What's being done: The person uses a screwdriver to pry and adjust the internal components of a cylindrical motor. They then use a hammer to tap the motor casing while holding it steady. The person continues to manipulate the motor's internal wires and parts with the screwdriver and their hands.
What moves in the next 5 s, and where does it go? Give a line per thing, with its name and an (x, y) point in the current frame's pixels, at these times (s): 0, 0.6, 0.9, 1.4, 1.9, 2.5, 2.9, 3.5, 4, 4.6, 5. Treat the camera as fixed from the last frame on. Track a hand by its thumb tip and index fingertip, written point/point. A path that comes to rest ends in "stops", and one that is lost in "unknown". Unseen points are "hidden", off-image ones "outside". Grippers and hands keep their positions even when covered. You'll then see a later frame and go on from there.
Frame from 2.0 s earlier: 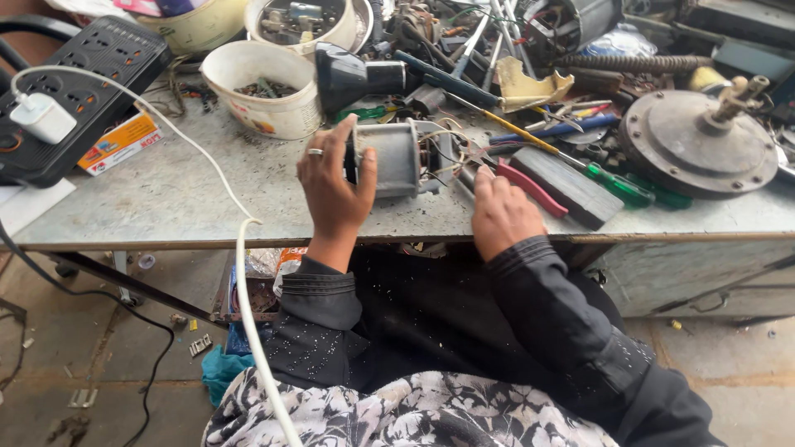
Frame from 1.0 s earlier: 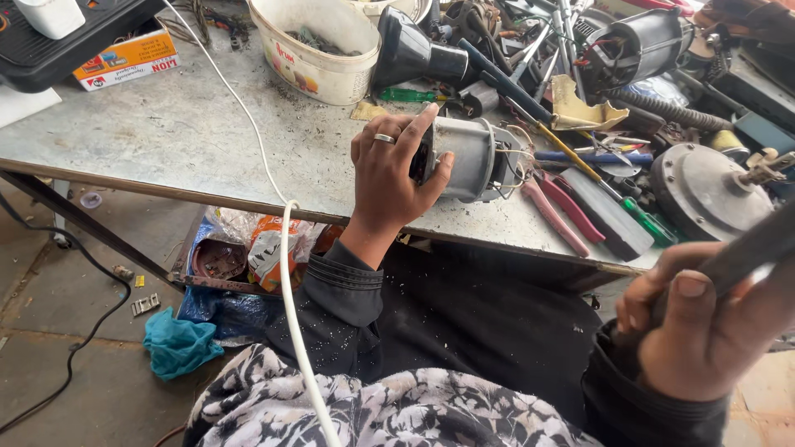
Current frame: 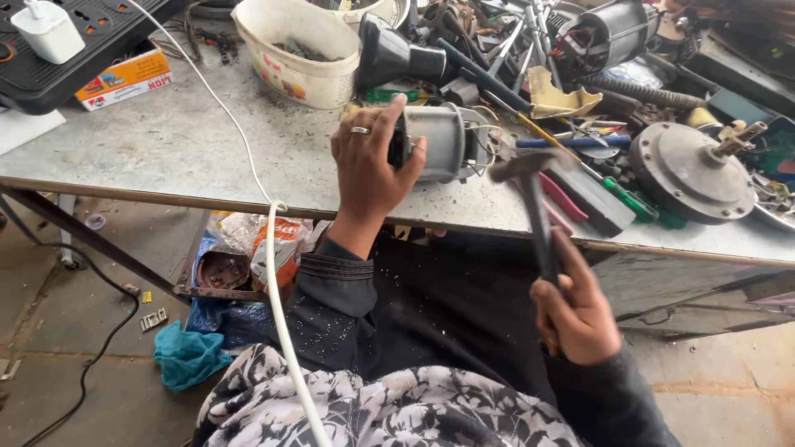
grey cylindrical motor: (435, 143) (429, 136) (433, 145) (424, 145) (412, 147) (432, 162) (440, 161) (446, 158) (427, 161) (432, 164) (431, 156)
claw hammer: (535, 211) (491, 222) (513, 215) (499, 200) (531, 223) (517, 220) (691, 219) (542, 178) (539, 212) (548, 170) (509, 199)
left hand: (420, 140)/(400, 97) (413, 137)/(394, 94) (424, 163)/(399, 111) (421, 173)/(393, 117) (416, 140)/(375, 91) (423, 191)/(408, 139) (430, 195)/(419, 142) (431, 205)/(424, 161) (429, 156)/(414, 116) (418, 151)/(425, 126) (426, 143)/(414, 101)
right hand: (544, 288)/(564, 232) (498, 291)/(521, 240) (530, 296)/(546, 245) (505, 266)/(520, 217) (530, 293)/(549, 243) (519, 289)/(537, 237) (623, 275)/(676, 227) (569, 253)/(573, 203) (538, 277)/(557, 226) (554, 261)/(585, 206) (505, 265)/(528, 211)

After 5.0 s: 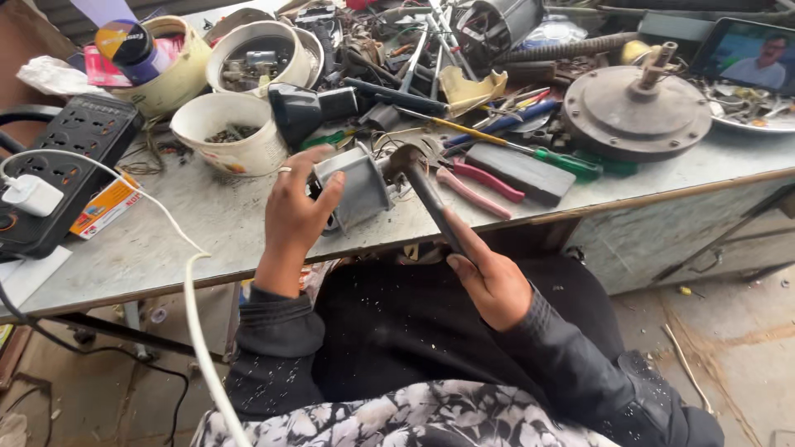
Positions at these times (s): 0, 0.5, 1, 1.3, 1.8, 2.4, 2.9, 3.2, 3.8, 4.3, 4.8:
grey cylindrical motor: (355, 186) (351, 175) (357, 174) (360, 188) (359, 194) (350, 199) (358, 177) (364, 168) (359, 176) stops
claw hammer: (430, 201) (474, 198) (478, 198) (469, 202) (560, 154) (418, 206) (474, 195) (468, 199) (533, 178) (457, 207) (456, 210)
left hand: (342, 177)/(323, 145) (353, 204)/(314, 137) (352, 218)/(325, 163) (360, 218)/(303, 155) (344, 199)/(322, 158) (342, 200)/(316, 161) (351, 188)/(325, 147) (362, 191)/(334, 150) (360, 211)/(335, 172) (368, 201)/(329, 157) (338, 153)/(330, 140)
right hand: (451, 262)/(449, 206) (486, 265)/(494, 209) (484, 265)/(493, 211) (480, 268)/(488, 214) (511, 247)/(521, 193) (434, 256)/(431, 227) (478, 266)/(479, 227) (476, 269)/(477, 228) (511, 260)/(539, 199) (467, 273)/(483, 215) (460, 271)/(469, 218)

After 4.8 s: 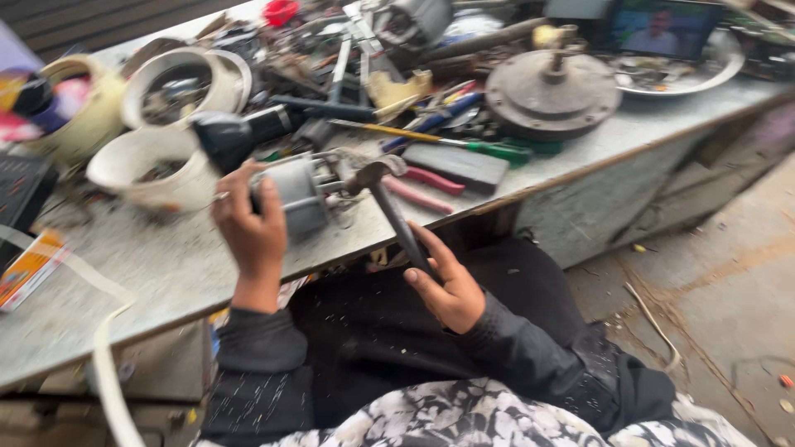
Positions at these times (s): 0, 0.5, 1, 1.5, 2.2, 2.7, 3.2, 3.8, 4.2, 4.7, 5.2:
grey cylindrical motor: (296, 195) (305, 195) (293, 197) (301, 201) (299, 203) (296, 204) (295, 206) (296, 204) (315, 210) (301, 207) (296, 206)
claw hammer: (395, 217) (443, 203) (403, 216) (442, 149) (368, 179) (461, 152) (525, 111) (429, 171) (410, 211) (426, 216) (374, 233)
left hand: (270, 179)/(261, 168) (270, 186)/(269, 173) (271, 198)/(260, 182) (270, 163)/(271, 164) (258, 171)/(272, 171) (256, 173)/(271, 170) (256, 166)/(272, 160) (260, 163)/(275, 149) (319, 149)/(302, 147) (315, 156)/(308, 156) (311, 153)/(305, 156)
right hand: (409, 275)/(410, 223) (422, 268)/(427, 211) (417, 274)/(418, 222) (449, 238)/(459, 170) (397, 239)/(391, 178) (472, 220)/(479, 159) (487, 198)/(530, 136) (439, 233)/(444, 178) (430, 255)/(424, 206) (420, 264)/(416, 224) (415, 269)/(396, 231)

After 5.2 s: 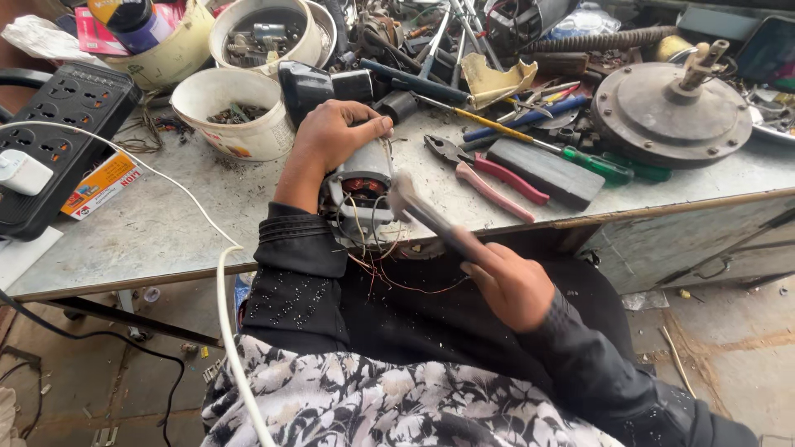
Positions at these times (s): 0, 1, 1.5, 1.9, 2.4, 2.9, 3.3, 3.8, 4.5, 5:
grey cylindrical motor: (361, 178) (335, 183) (342, 173) (344, 170) (331, 173) (347, 175) stops
claw hammer: (437, 223) (477, 152) stops
long yellow-shafted screwdriver with green handle: (528, 139) (513, 127) (530, 138) (544, 135) (557, 159) (459, 244) (461, 242) (463, 248) (476, 240) (456, 257)
left hand: (391, 125)/(381, 127) (300, 138)/(303, 133) (307, 154)/(307, 145) (317, 156)/(314, 141) (313, 118)/(295, 107) (339, 123)/(329, 120) (334, 124)/(328, 122) (335, 129)/(329, 124) (329, 129)/(331, 126) (326, 128)/(331, 125)
right hand: (476, 272)/(468, 228) (531, 149)/(522, 131) (577, 162)/(584, 147) (597, 150)/(596, 127) (599, 227)/(585, 202) (516, 307)/(494, 262) (518, 306)/(500, 262) (533, 305)/(502, 266) (544, 287)/(512, 256) (510, 321)/(489, 276)

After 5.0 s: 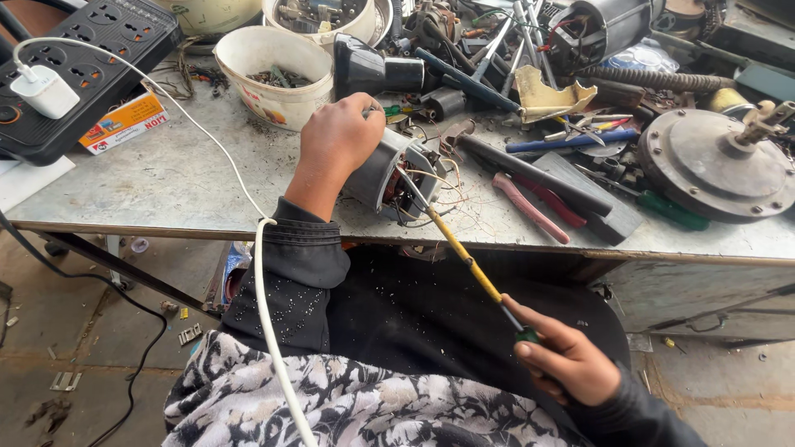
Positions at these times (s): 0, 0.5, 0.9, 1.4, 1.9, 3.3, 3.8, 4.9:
grey cylindrical motor: (385, 173) (393, 173) (383, 164) (388, 162) (401, 160) (395, 141) (392, 145) (400, 145)
long yellow-shafted screwdriver with green handle: (478, 273) (476, 275) (481, 290) (478, 292) (490, 292) (546, 263) (555, 263) (502, 264)
left hand: (374, 115)/(377, 113) (390, 119)/(380, 112) (392, 173)/(385, 149) (386, 167)/(383, 159) (411, 148)/(405, 134) (426, 88)/(387, 89) (432, 101)/(394, 97) (430, 92)/(397, 90)
right hand: (525, 350)/(508, 299) (524, 354)/(507, 301) (523, 370)/(510, 316) (522, 374)/(509, 321) (528, 370)/(515, 317) (568, 342)/(561, 299) (565, 342)/(574, 296) (536, 342)/(533, 292)

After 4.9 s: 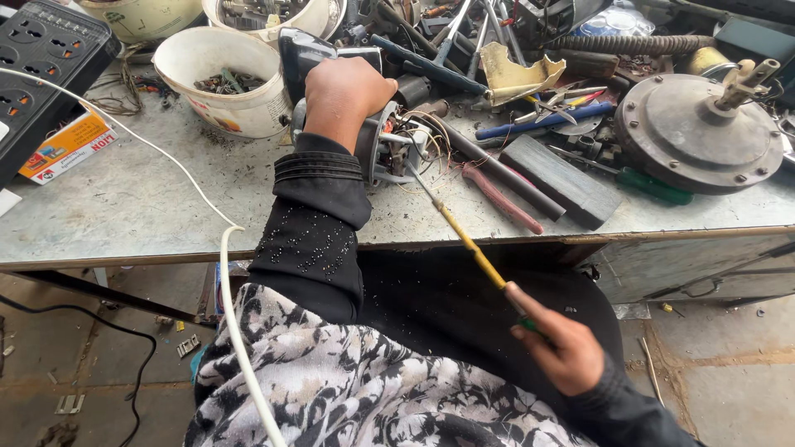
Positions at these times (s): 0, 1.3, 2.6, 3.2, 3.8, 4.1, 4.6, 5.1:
grey cylindrical motor: (366, 143) (373, 144) (362, 141) (357, 146) (354, 154) (359, 151) (340, 157) (314, 151)
long yellow-shafted screwdriver with green handle: (482, 260) (471, 260) (419, 301) (483, 286) (473, 264) (478, 262) (496, 271) (504, 273)
left hand: (391, 84)/(358, 84) (378, 85)/(362, 97) (380, 82)/(364, 90) (375, 99)/(368, 97) (342, 118)/(331, 91) (344, 113)/(338, 96) (323, 97)/(338, 104) (282, 92)/(302, 96)
right hand: (522, 337)/(515, 287) (511, 325)/(486, 282) (432, 417)/(404, 383) (536, 380)/(507, 338) (506, 343)/(498, 304) (505, 346)/(496, 304) (557, 355)/(543, 311) (566, 361)/(548, 314)

